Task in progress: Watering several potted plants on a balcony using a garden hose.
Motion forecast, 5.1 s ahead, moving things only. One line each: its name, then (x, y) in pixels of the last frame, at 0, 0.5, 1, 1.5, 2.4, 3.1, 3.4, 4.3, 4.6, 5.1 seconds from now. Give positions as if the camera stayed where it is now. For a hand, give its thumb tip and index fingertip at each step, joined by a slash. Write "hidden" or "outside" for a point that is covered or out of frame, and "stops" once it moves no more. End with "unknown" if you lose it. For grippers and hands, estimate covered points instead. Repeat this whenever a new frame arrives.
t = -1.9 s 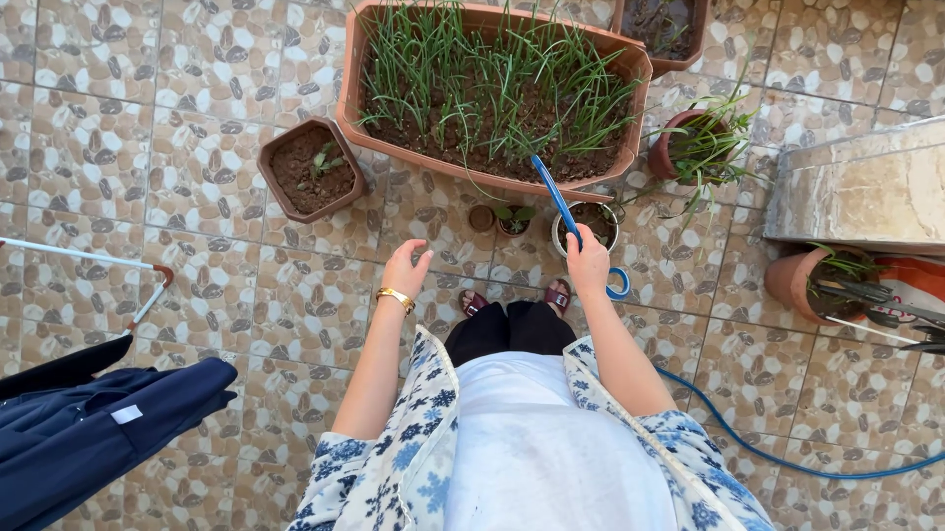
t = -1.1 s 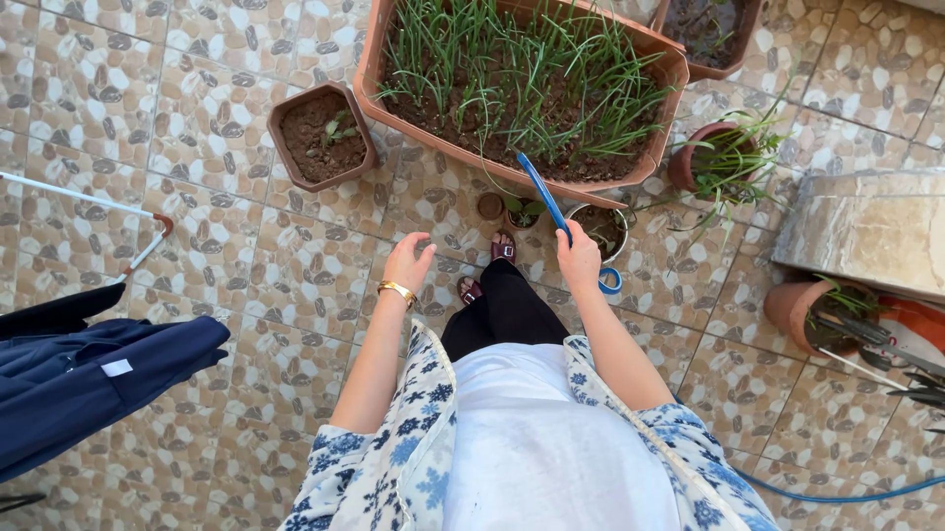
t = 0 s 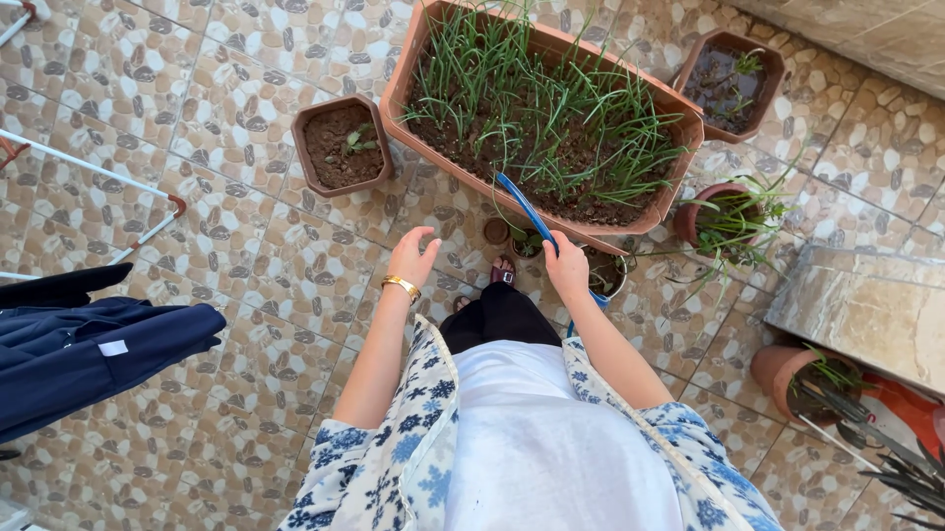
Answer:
blue garden hose: (534, 215) (526, 205) (517, 194) (500, 182) (467, 162) (453, 156) (450, 156) (435, 157) (436, 150) (435, 139)
left hand: (438, 243)/(432, 232) (436, 242)/(430, 231) (428, 236)/(423, 226) (411, 205)/(407, 196) (381, 163)/(380, 153) (367, 155)/(368, 144) (366, 158)/(366, 147) stops
right hand: (544, 244)/(549, 234) (538, 232)/(541, 222) (530, 220)/(531, 212) (516, 210)/(518, 203) (478, 190)/(482, 185) (460, 185)/(467, 178) (456, 186)/(463, 180) (441, 186)/(449, 180) (442, 182)/(450, 175) (442, 170)/(448, 163)

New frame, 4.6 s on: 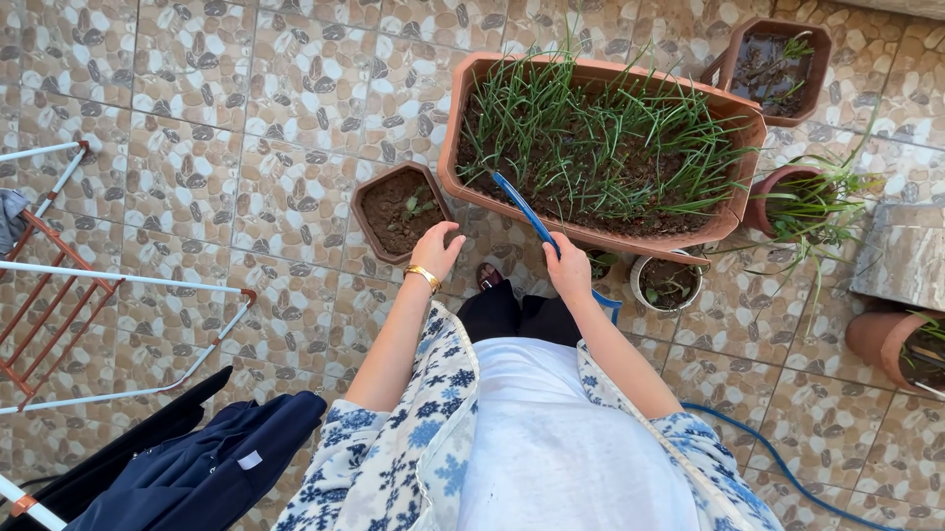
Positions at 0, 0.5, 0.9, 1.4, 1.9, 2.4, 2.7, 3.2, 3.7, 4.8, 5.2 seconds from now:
blue garden hose: (532, 215) (531, 206) (530, 200) (524, 187) (522, 169) (523, 155) (530, 147) (538, 143) (554, 146) (594, 161) (611, 169)
left hand: (462, 239)/(457, 226) (459, 239)/(455, 228) (459, 240)/(455, 229) (477, 252)/(473, 239) (484, 258)/(482, 244) (480, 254)/(479, 241) (480, 252)/(477, 238) (478, 248)/(475, 236) (481, 248)/(479, 235) (497, 251)/(496, 238) (503, 252)/(502, 239)
right hand: (546, 245)/(549, 235) (545, 235)/(547, 226) (542, 228)/(545, 219) (537, 218)/(537, 207) (536, 200)/(537, 190) (536, 188)/(538, 178) (542, 181)/(545, 172) (548, 177)/(551, 167) (563, 181)/(566, 171) (599, 199)/(604, 189) (613, 205)/(617, 195)

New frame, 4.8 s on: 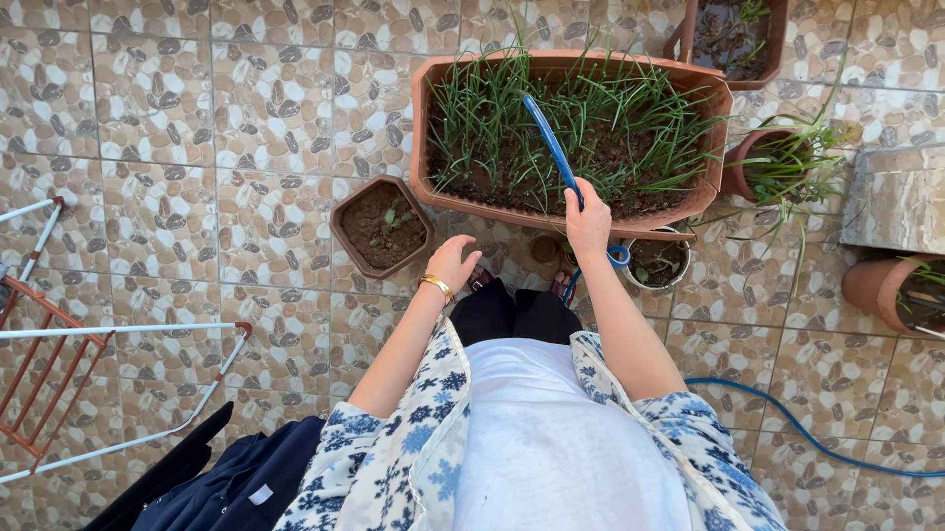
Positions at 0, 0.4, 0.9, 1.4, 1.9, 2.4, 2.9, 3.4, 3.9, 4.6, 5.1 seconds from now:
blue garden hose: (558, 153) (575, 160) (600, 168) (617, 177) (640, 188) (665, 191) (692, 206) (708, 218) (721, 223) (704, 220) (712, 221)
left hand: (476, 255)/(474, 241) (482, 256)/(480, 242) (492, 257)/(490, 244) (505, 262)/(502, 248) (524, 264)/(521, 250) (545, 280)/(539, 266) (563, 297)/(556, 283) (575, 298)/(569, 284) (578, 299)/(571, 286) (578, 293)/(571, 279) (583, 289)/(576, 275)
right hand: (568, 191)/(572, 180) (583, 195)/(586, 185) (605, 203)/(609, 193) (619, 210)/(621, 199) (643, 221)/(644, 212) (670, 225)/(671, 216) (700, 241)/(697, 231) (716, 255)/(715, 246) (726, 258)/(724, 251) stops

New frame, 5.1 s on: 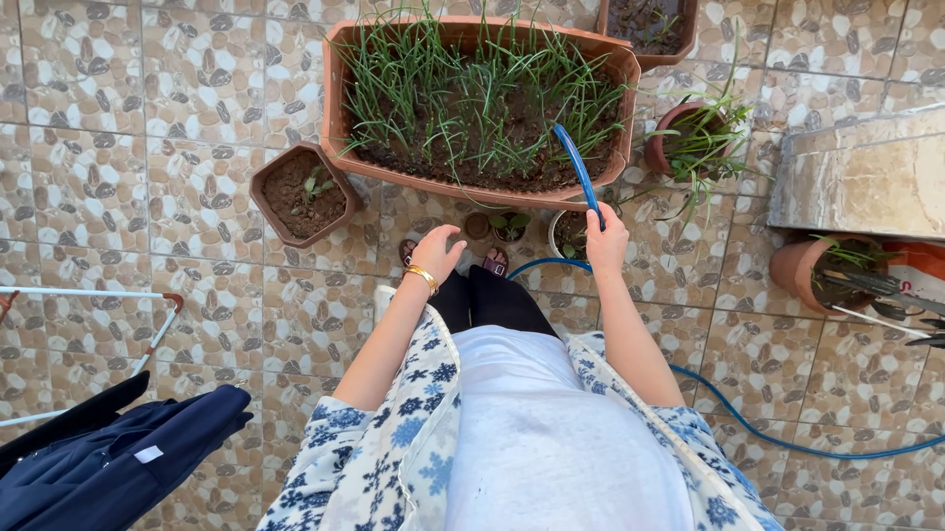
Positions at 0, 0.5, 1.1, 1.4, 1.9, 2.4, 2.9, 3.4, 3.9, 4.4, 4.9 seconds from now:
blue garden hose: (583, 176) (600, 179) (623, 182) (633, 182) (652, 179) (663, 168) (667, 157) (669, 141) (669, 136) (668, 136) (666, 128)
left hand: (462, 244)/(459, 232) (465, 244)/(462, 231) (471, 242)/(468, 229) (473, 242)/(469, 229) (474, 238)/(470, 226) (474, 234)/(470, 221) (473, 230)/(469, 218) stops
right hand: (593, 213)/(591, 205) (605, 214)/(606, 207) (624, 218)/(624, 213) (633, 219)/(633, 214) (646, 214)/(648, 209) (654, 208)/(656, 203) (659, 195)/(661, 190) (663, 179)/(663, 175) (663, 176)/(663, 171) (663, 174)/(663, 169) (661, 169)/(662, 163)

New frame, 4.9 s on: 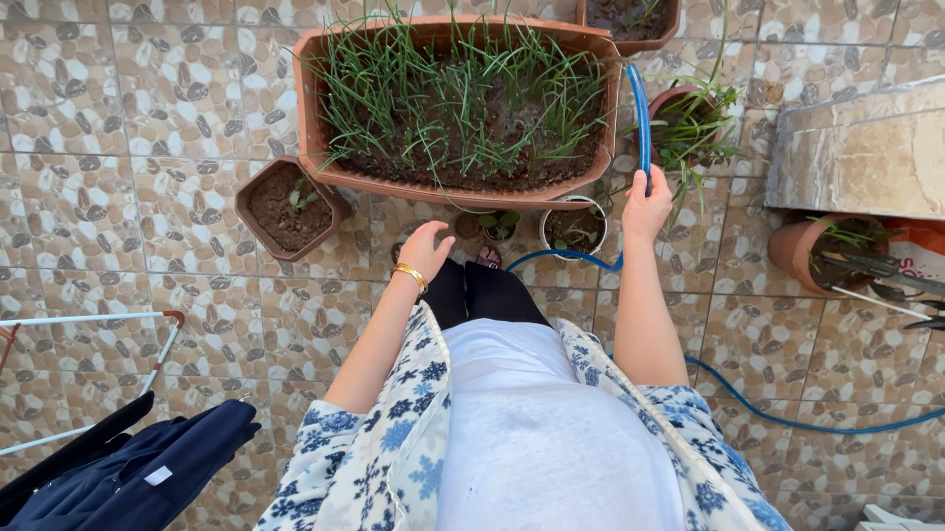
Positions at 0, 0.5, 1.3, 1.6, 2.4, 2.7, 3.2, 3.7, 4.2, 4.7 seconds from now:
blue garden hose: (644, 130) (635, 130) (599, 152) (584, 176) (545, 229) (526, 248) (515, 273) (506, 277) (501, 279) (390, 264)
left hand: (450, 239)/(447, 226) (449, 241)/(445, 229) (449, 247)/(445, 235) (449, 254)/(445, 242) (429, 304)/(426, 293) (414, 332)/(412, 321) (396, 362)/(396, 352) (389, 369)/(391, 358) (385, 373)/(385, 363) (252, 387)/(245, 379)
right hand: (641, 173)/(642, 165) (633, 172)/(634, 165) (601, 191)/(602, 183) (589, 208)/(590, 202) (552, 253)/(557, 246) (531, 272)/(536, 266) (516, 294)/(522, 288) (507, 300)/(513, 294) (506, 301)/(511, 295) (404, 285)/(409, 276)

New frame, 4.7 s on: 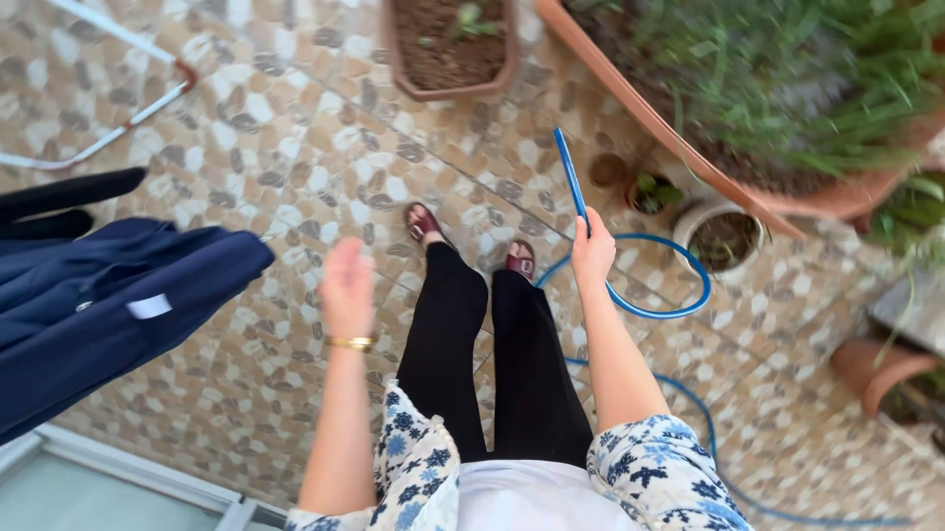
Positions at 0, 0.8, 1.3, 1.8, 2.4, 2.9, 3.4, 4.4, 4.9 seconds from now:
blue garden hose: (574, 184) (455, 94) (426, 66) (410, 48) (432, 27) (435, 17) outside outside outside
white and orange clothes drying rack: (96, 66) outside outside outside outside outside outside outside outside
left hand: (366, 263)/(355, 245) outside unknown
right hand: (579, 221)/(586, 212) (454, 122)/(463, 119) (418, 91)/(429, 94) (399, 60)/(410, 66) (419, 44)/(422, 55) (422, 34)/(422, 40) outside outside unknown

